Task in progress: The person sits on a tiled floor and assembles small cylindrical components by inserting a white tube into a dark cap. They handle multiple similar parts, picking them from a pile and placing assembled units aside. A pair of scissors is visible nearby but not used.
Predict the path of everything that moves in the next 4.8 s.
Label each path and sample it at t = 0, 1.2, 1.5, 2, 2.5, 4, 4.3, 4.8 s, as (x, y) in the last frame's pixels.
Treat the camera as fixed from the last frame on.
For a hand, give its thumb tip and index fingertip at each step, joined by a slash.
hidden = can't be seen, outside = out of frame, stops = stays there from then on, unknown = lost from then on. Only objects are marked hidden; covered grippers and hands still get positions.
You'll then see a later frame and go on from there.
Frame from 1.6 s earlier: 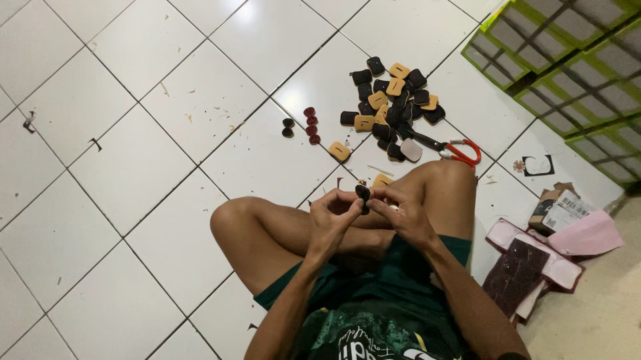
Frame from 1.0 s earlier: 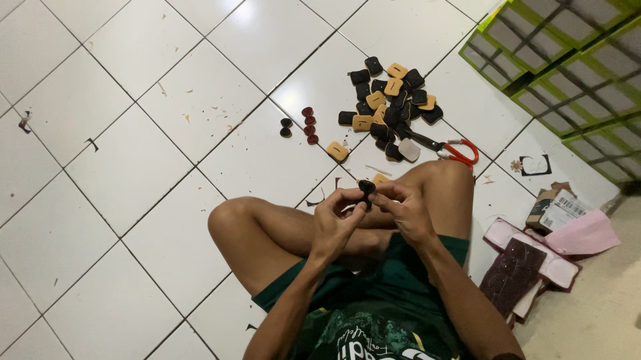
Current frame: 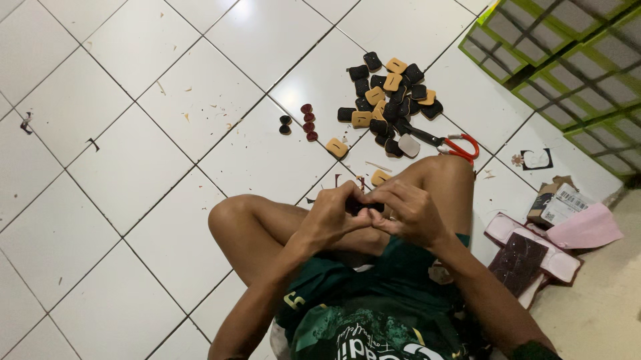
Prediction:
white thread spool: hidden (430, 183) (394, 226) (385, 216) (399, 229) hidden (364, 242) hidden
black fabric bow: (362, 206) (390, 208) (366, 190) (343, 186) (337, 186) (371, 222) (332, 205) (347, 194)
left hand: (371, 211)/(362, 199) (391, 214)/(393, 205) (365, 197)/(363, 186) (343, 190)/(343, 187) (325, 186)/(335, 194) (368, 228)/(370, 214) (336, 205)/(334, 198) (349, 206)/(333, 172)
right hand: (372, 211)/(369, 198) (435, 164)/(413, 162) (377, 220)/(374, 205) (359, 209)/(357, 201) (370, 216)/(369, 207) (375, 210)/(370, 202) (351, 238)/(347, 230) (372, 198)/(368, 195)

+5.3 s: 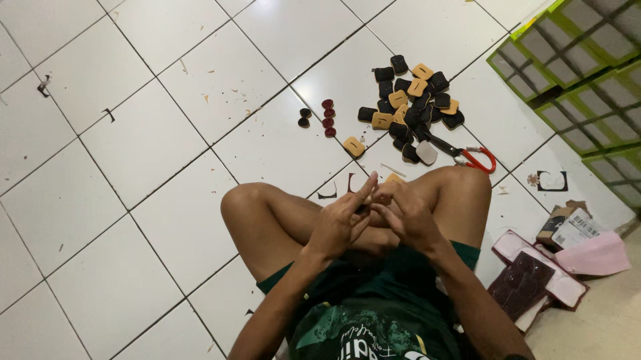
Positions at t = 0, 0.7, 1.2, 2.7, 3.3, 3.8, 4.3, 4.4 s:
white thread spool: hidden (398, 198) (403, 197) (389, 185) (386, 176) (393, 187) (388, 187) (384, 187)
black fabric bow: (362, 208) (368, 184) (369, 186) (363, 187) (341, 165) (290, 111) (253, 130) (253, 130)
black fabric bow: (304, 118) (304, 118) (304, 118) (304, 118) (304, 118) (304, 118) (275, 120) (274, 120)
dark red fabric bow: (329, 108) (329, 108) (329, 108) (329, 108) (329, 108) (329, 108) (288, 105) (273, 107)
left hand: (371, 216)/(375, 175) (366, 190)/(354, 180) (366, 191)/(351, 186) (360, 197)/(355, 190) (340, 158)/(339, 158) (292, 103)/(285, 109) (309, 112)/(301, 92) (294, 111)/(284, 94)
right hand: (374, 211)/(378, 195) (391, 205)/(385, 186) (396, 195)/(385, 177) (373, 183)/(370, 175) (366, 180)/(366, 171) (374, 185)/(370, 183) (371, 188)/(366, 185) (368, 188)/(363, 186)

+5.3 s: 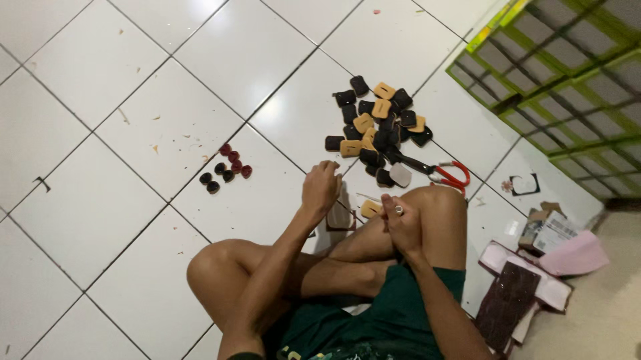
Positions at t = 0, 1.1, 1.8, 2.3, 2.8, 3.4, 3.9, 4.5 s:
white thread spool: (399, 210) (455, 214) (471, 197) (433, 220) (388, 247) (389, 247) (386, 258) (392, 267)
black and tan fabric piece: (371, 209) (371, 209) (358, 186) (350, 215) (351, 243) (352, 252) (359, 262) (379, 259)
black rounded fabric piece: hidden (466, 203) (455, 189) (354, 175) stops
left hand: (344, 171)/(340, 160) (360, 205)/(362, 193) (354, 180)/(347, 168) (337, 215)/(333, 198) (343, 248)/(339, 237) (344, 248)/(321, 241) (352, 249)/(334, 232) (357, 257)/(354, 241)
right hand: (384, 193)/(380, 212) (446, 185)/(432, 187) (442, 187)/(458, 175) (361, 221)/(354, 207) (364, 247)/(361, 232) (364, 251)/(362, 225) (362, 258)/(361, 249) (369, 265)/(370, 257)

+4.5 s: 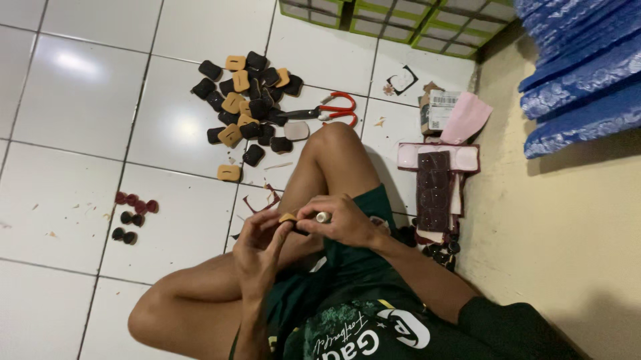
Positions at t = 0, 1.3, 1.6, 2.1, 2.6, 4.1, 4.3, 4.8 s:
white thread spool: (322, 217) (302, 205) (301, 206) (341, 201) (374, 215) (368, 208) (348, 207) (309, 210)
black and tan fabric piece: (291, 221) (262, 211) (258, 209) (308, 197) (343, 197) (336, 198) (314, 204) (281, 224)
left hand: (288, 226)/(279, 214) (263, 217)/(258, 214) (261, 217)/(253, 220) (311, 203)/(301, 204) (346, 201)/(337, 200) (337, 203)/(328, 202) (314, 209)/(306, 209) (278, 230)/(277, 228)
right hand: (301, 227)/(301, 220) (277, 212)/(272, 203) (278, 214)/(271, 206) (319, 205)/(317, 199) (351, 209)/(350, 205) (345, 207)/(345, 201) (325, 212)/(322, 205) (291, 224)/(282, 223)

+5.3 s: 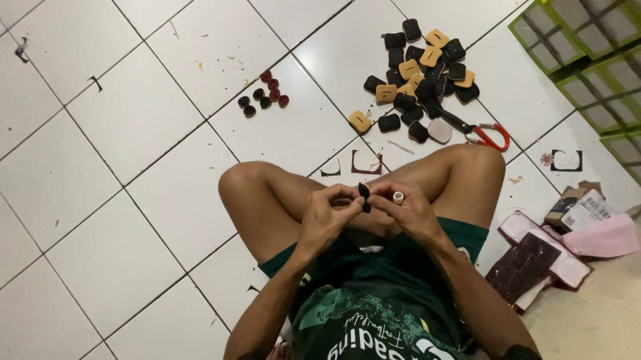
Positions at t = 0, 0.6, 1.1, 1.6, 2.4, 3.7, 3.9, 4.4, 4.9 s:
white thread spool: (398, 198) (399, 189) (405, 186) (410, 202) (412, 210) (402, 205) (403, 200) (394, 207) (397, 200)
black and tan fabric piece: (365, 197) (370, 184) (376, 175) (369, 184) (369, 203) (367, 192) (370, 192) (362, 184) (367, 184)
left hand: (362, 199)/(361, 196) (366, 186)/(365, 184) (373, 188)/(371, 179) (368, 190)/(362, 181) (371, 211)/(371, 193) (365, 197)/(362, 193) (369, 200)/(366, 195) (365, 188)/(358, 186) (367, 190)/(362, 187)
right hand: (373, 201)/(365, 196) (378, 188)/(372, 181) (382, 181)/(381, 175) (384, 203)/(395, 175) (382, 210)/(381, 196) (375, 200)/(376, 188) (378, 195)/(379, 188) (373, 198)/(372, 189) (374, 192)/(370, 188)

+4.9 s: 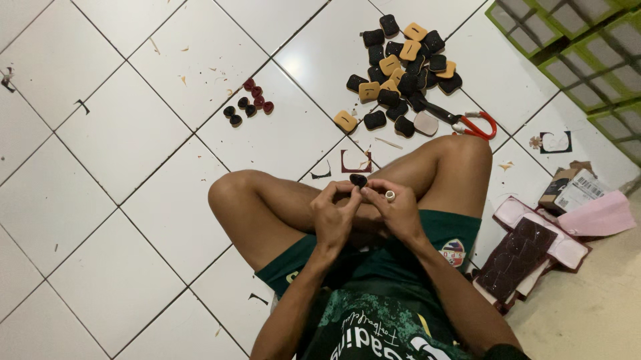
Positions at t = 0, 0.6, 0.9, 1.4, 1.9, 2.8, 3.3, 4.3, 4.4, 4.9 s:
white thread spool: (390, 196) (401, 190) (403, 189) (393, 206) (400, 202) (437, 171) (408, 181) (412, 214) (410, 209) (403, 216)
black and tan fabric piece: (359, 183) (365, 182) (369, 178) (364, 192) (373, 192) (380, 188) (381, 187) (357, 170) (369, 181) (374, 185)
left hand: (358, 189)/(353, 186) (365, 191)/(362, 186) (369, 192)/(367, 185) (367, 197)/(359, 186) (372, 201)/(371, 180) (377, 194)/(376, 186) (375, 195)/(375, 181) (351, 172)/(356, 174) (366, 186)/(364, 180) (373, 193)/(370, 181)
right hand: (366, 190)/(362, 186) (373, 189)/(369, 181) (378, 185)/(376, 180) (370, 198)/(369, 177) (375, 194)/(378, 179) (415, 159)/(407, 155) (387, 176)/(384, 165) (384, 203)/(383, 194) (386, 201)/(384, 190) (381, 214)/(377, 203)

